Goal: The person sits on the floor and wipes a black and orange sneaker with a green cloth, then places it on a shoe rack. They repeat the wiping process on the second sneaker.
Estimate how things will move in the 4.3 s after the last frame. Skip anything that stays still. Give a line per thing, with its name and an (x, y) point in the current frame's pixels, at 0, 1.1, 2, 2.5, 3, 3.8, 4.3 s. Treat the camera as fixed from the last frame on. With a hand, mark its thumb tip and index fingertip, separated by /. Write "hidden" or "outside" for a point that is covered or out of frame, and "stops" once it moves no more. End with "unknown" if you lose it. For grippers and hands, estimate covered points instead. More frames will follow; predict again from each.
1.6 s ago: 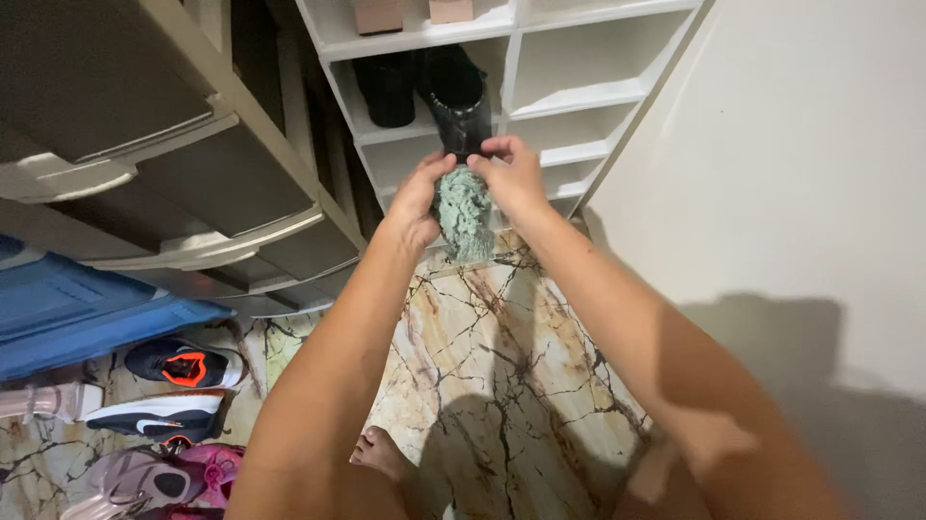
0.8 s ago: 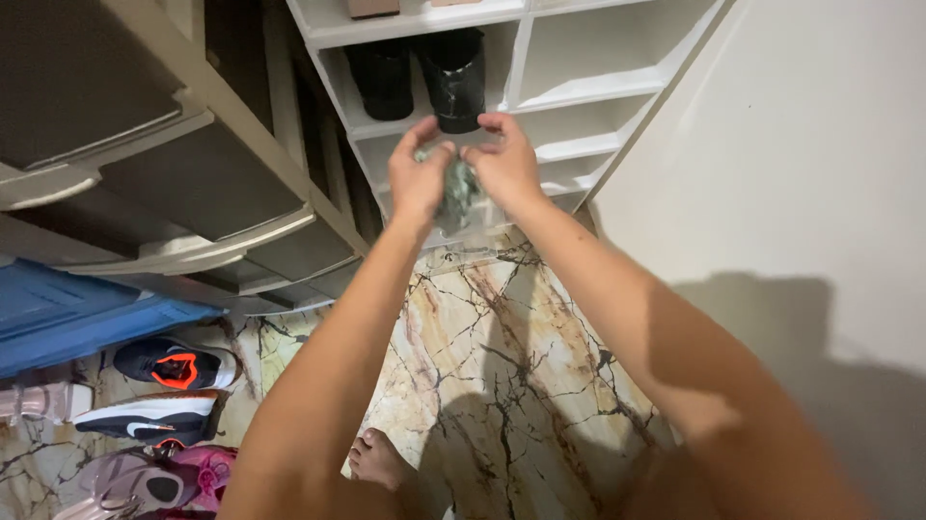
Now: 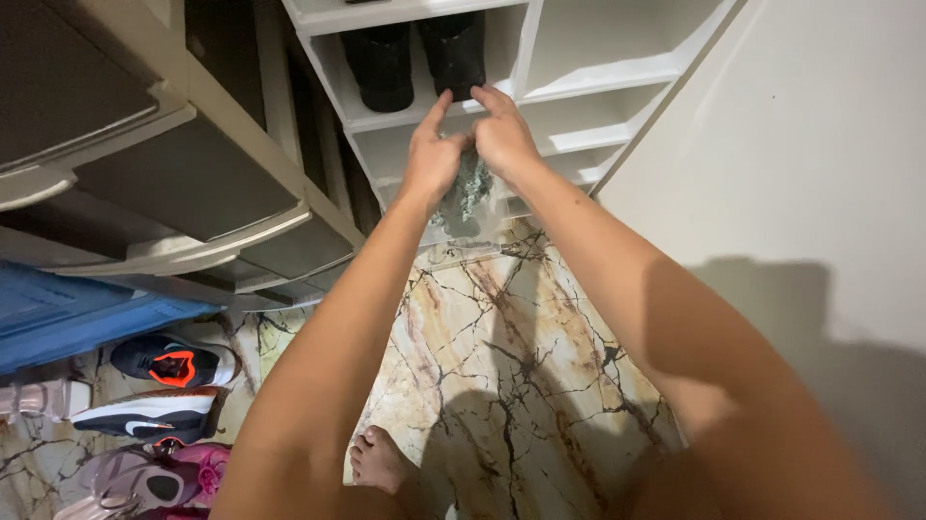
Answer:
green cloth: (464, 191) (452, 219) (376, 331) (271, 391) (150, 500) outside outside
black boot: (454, 52) (420, 62) stops
left hand: (466, 142)/(448, 90) (444, 199)/(435, 169) (361, 325)/(342, 282) (246, 417)/(199, 373) outside/(50, 504) outside outside
right hand: (481, 129)/(474, 88) (447, 236)/(457, 182) (374, 350)/(369, 315) (286, 395)/(280, 369) (161, 505)/(155, 476) outside outside

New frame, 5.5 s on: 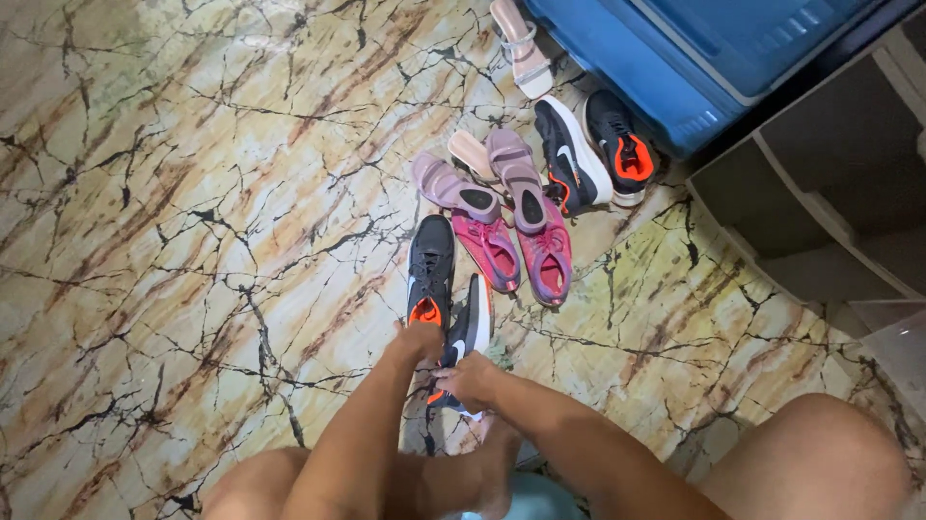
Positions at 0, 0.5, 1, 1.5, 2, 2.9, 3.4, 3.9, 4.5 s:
green cloth: (495, 357) (507, 342) (576, 396) (669, 469) outside outside outside outside outside
black and orange sneaker: (430, 274) (428, 266) (454, 269) (567, 276) (759, 387) outside outside outside outside
black and orange sneaker: (464, 339) (474, 329) (514, 367) (639, 402) (796, 499) outside outside outside outside
left hand: (433, 353)/(435, 348) (436, 323)/(438, 316) (457, 316)/(468, 308) (561, 324)/(565, 316) (709, 419)/(725, 415) outside outside outside outside
right hand: (471, 402)/(446, 389) (463, 409)/(462, 377) (513, 402)/(517, 368) (626, 431)/(625, 394) (778, 516)/(795, 466) outside outside outside outside

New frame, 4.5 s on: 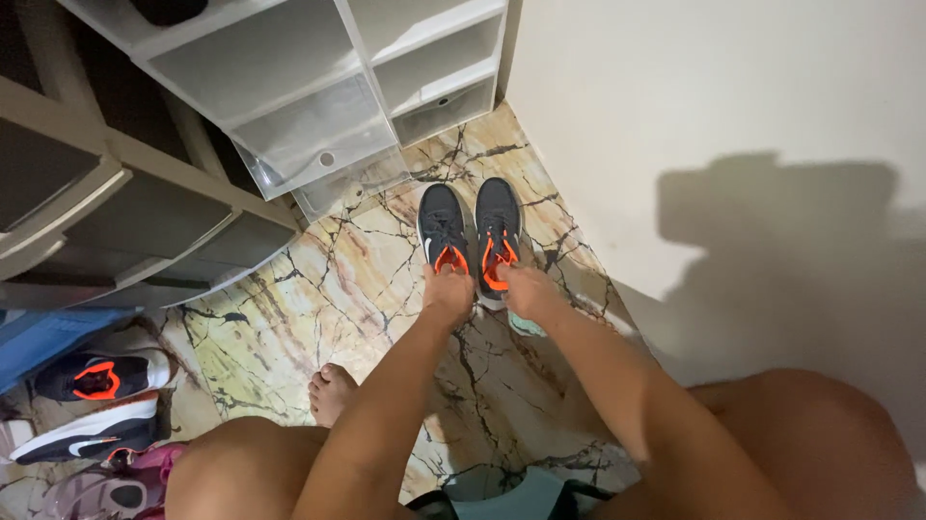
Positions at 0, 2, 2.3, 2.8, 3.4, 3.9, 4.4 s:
green cloth: (525, 324) (405, 296) (403, 296) (392, 271) (408, 211) (458, 224) (450, 210)
black and orange sneaker: (443, 238) (438, 238) (434, 240) (432, 239) (450, 182) (460, 174) (456, 149)
black and orange sneaker: (498, 235) (477, 250) stops
left hand: (463, 298)/(464, 291) (399, 283)/(397, 266) (399, 283)/(397, 265) (386, 255)/(390, 245) (412, 206)/(409, 171) (453, 243)/(465, 219) (439, 228)/(456, 191)
right hand: (508, 299)/(506, 279) (442, 305)/(444, 293) (450, 310)/(447, 292) (452, 267)/(453, 251) (471, 222)/(475, 203) (466, 180)/(467, 167) (459, 161)/(462, 148)

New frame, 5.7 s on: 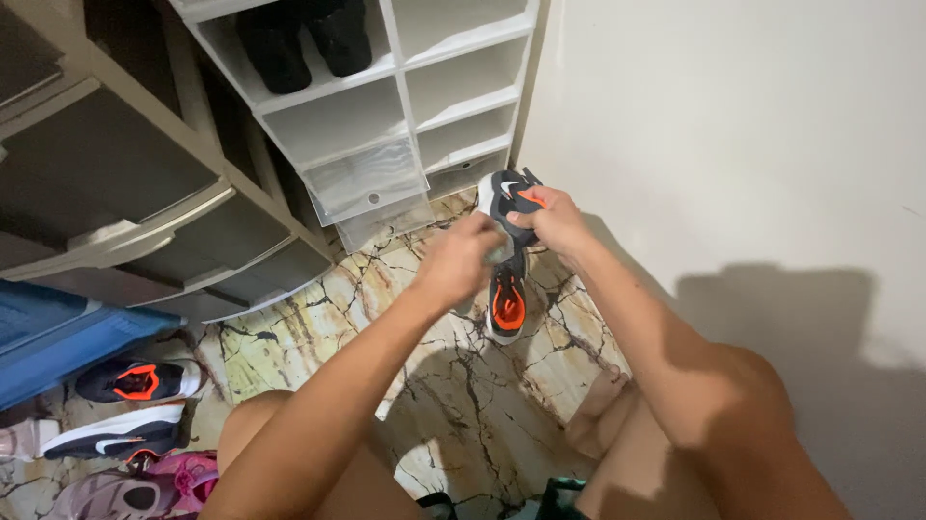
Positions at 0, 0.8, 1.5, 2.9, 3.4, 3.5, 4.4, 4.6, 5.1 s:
green cloth: (496, 251) (463, 241) (454, 228) (503, 254) (497, 241) (495, 241) (475, 247) (489, 242) (481, 237)
black and orange sneaker: (506, 207) (494, 202) (482, 202) (513, 218) stops
left hand: (478, 263)/(500, 241) (468, 246)/(480, 218) (460, 227)/(466, 206) (495, 267)/(503, 259) (482, 258)/(506, 246) (482, 254)/(505, 244) (489, 236)/(465, 205) (486, 235)/(483, 219) (486, 228)/(482, 214)

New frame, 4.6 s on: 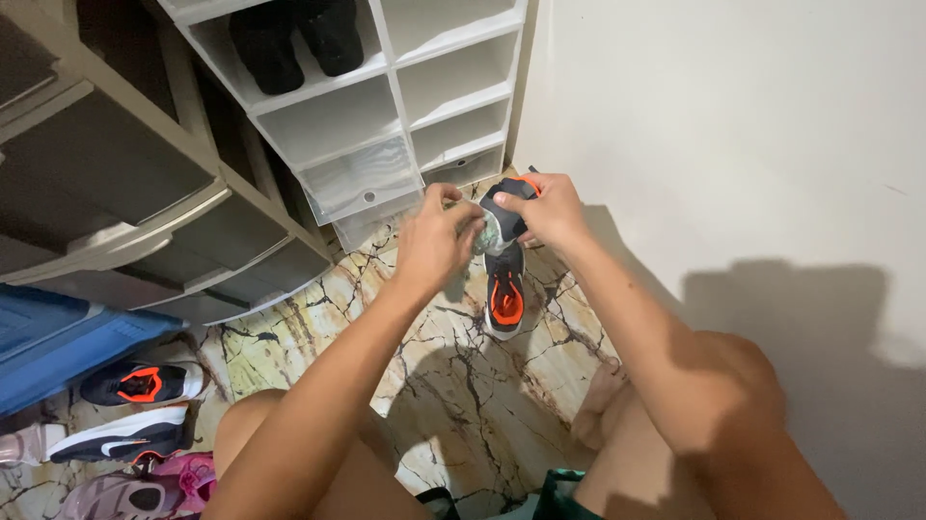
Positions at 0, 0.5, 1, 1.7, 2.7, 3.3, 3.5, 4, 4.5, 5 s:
green cloth: (485, 237) (476, 233) (490, 241) hidden (442, 251) (460, 218) (465, 218) (457, 235) (493, 252) (497, 247)
left hand: (482, 230)/(478, 215) (481, 223)/(477, 209) (491, 246)/(493, 240) (491, 245)/(493, 240) (457, 225)/(456, 207) (452, 216)/(466, 204) (469, 222)/(467, 192) (471, 220)/(469, 201) (483, 251)/(497, 236) (491, 259)/(497, 240)

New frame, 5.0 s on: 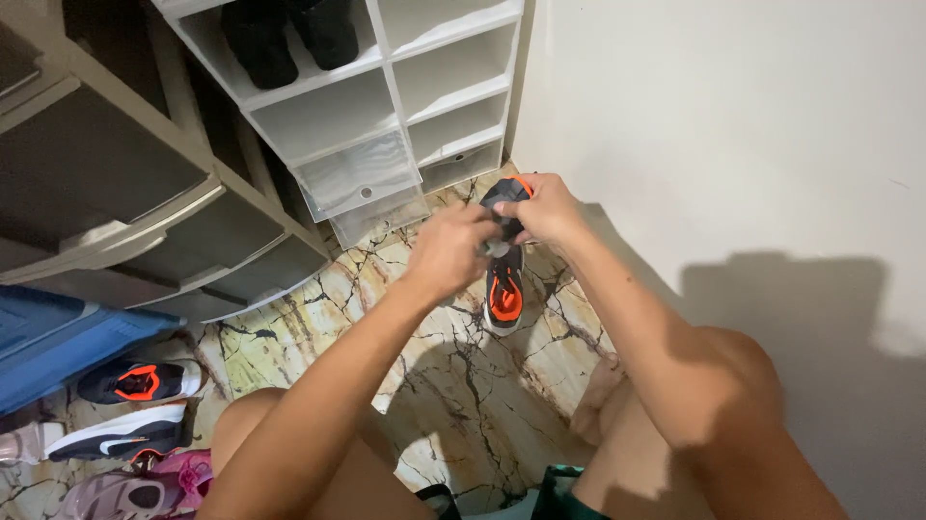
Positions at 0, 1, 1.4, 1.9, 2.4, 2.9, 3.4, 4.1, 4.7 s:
green cloth: (493, 243) (454, 237) (467, 232) (484, 242) (489, 242) (483, 237) (440, 214) (422, 201) (421, 197)
left hand: (488, 255)/(494, 236) (468, 218)/(468, 203) (477, 232)/(481, 219) (486, 247)/(490, 226) (489, 250)/(491, 232) (489, 239)/(491, 226) (439, 226)/(444, 170) (404, 206)/(409, 174) (402, 192)/(382, 135)
right hand: (498, 207)/(496, 193) (494, 206)/(490, 188) (498, 206)/(494, 193) (499, 209)/(495, 193) (498, 209)/(496, 194) (498, 206)/(494, 193) (511, 190)/(509, 175) stops

